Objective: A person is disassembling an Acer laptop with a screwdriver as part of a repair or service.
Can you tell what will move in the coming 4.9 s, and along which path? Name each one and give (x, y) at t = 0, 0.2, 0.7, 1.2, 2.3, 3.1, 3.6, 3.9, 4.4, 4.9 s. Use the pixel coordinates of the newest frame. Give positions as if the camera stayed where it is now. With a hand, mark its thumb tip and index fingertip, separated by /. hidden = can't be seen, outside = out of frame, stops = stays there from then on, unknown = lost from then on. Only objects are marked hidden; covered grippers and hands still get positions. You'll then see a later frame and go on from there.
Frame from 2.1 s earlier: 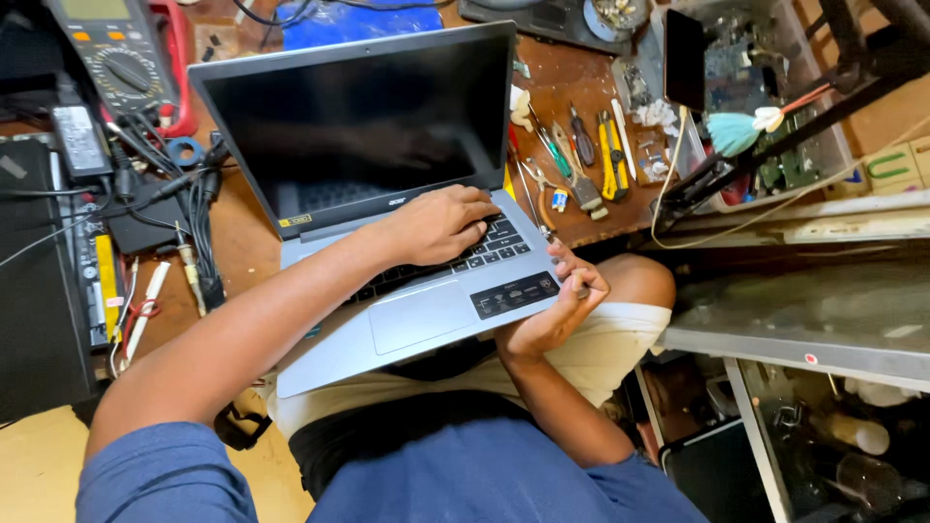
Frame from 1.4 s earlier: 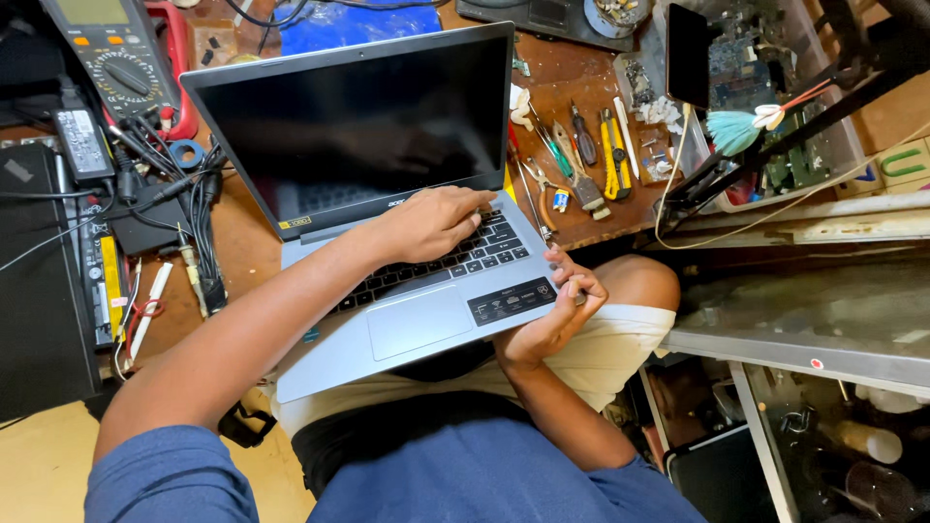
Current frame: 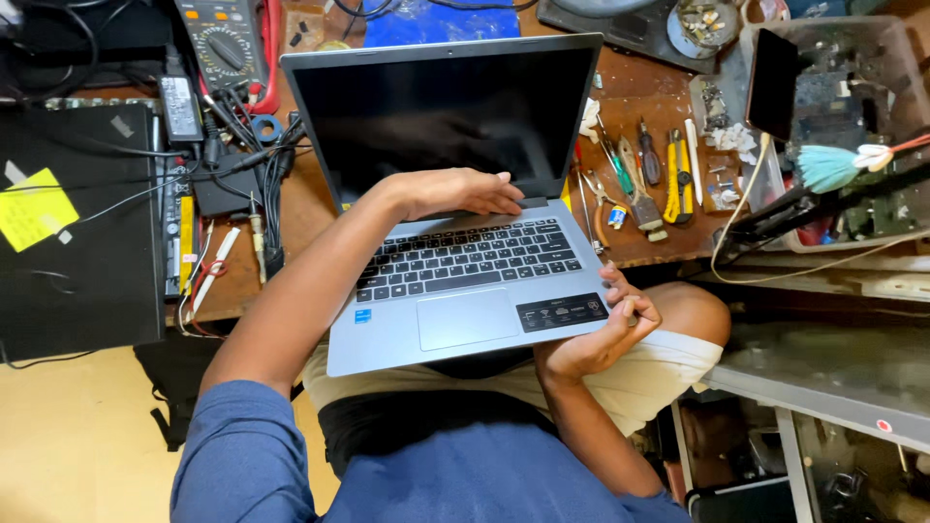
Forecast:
silver Acer laptop: (448, 215) (452, 215) (451, 212) (450, 212) (450, 212) (472, 211) (517, 192) (497, 200) (480, 244) (489, 242)
left hand: (507, 173)/(519, 198) (510, 174)/(524, 201) (547, 228)/(556, 224) (557, 251)/(561, 223) (487, 169)/(512, 154) (259, 232)/(311, 183) (258, 267)/(349, 191) (291, 239)/(334, 181) (306, 140)/(370, 139) (283, 126)/(378, 137)
right hand: (631, 304)/(633, 297) (633, 305)/(640, 298) (630, 304)/(634, 297) (629, 304)/(630, 297) (638, 300)/(639, 291) (716, 229)/(695, 253) (730, 182)/(706, 203) (734, 199)/(710, 221) (491, 422)/(496, 408) (384, 434)/(393, 415)

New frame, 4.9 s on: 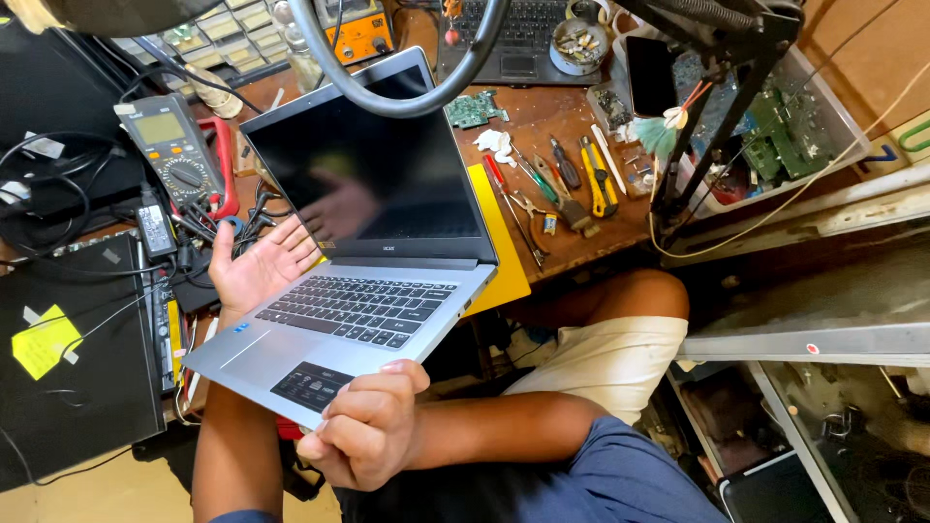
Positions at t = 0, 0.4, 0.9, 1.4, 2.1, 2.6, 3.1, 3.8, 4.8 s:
silver Acer laptop: (381, 261) (366, 271) (355, 272) (375, 276) (358, 261) (355, 279) (365, 269) (389, 258) (363, 260)
left hand: (228, 219)/(313, 209) (224, 225)/(309, 214) (214, 234)/(301, 220) (220, 276)/(292, 261) (197, 333)/(259, 292) (203, 373)/(256, 349) (201, 286)/(236, 273) (234, 230)/(249, 220) (247, 366)/(262, 362)
right hand: (311, 441)/(328, 428) (245, 446)/(269, 433) (299, 427)/(315, 420) (554, 290)/(544, 304) (544, 225)/(535, 225) (546, 243)/(546, 230) (509, 180)/(508, 172) (487, 153)/(482, 133) (540, 185)/(506, 184)

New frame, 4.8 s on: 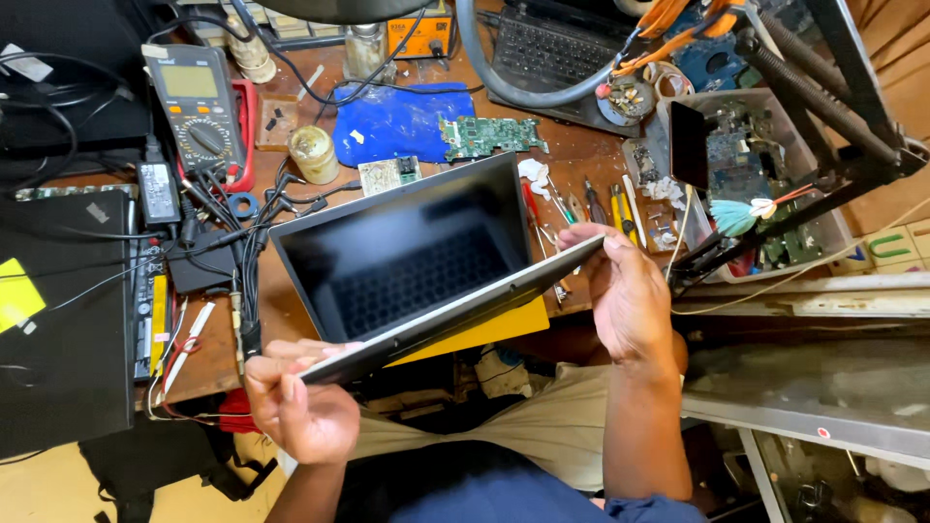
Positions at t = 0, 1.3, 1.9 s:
left hand: (293, 382)/(301, 375) (293, 386)/(322, 376) (295, 386)/(322, 372)
right hand: (614, 240)/(576, 230) (552, 260)/(604, 197) (554, 260)/(618, 203)

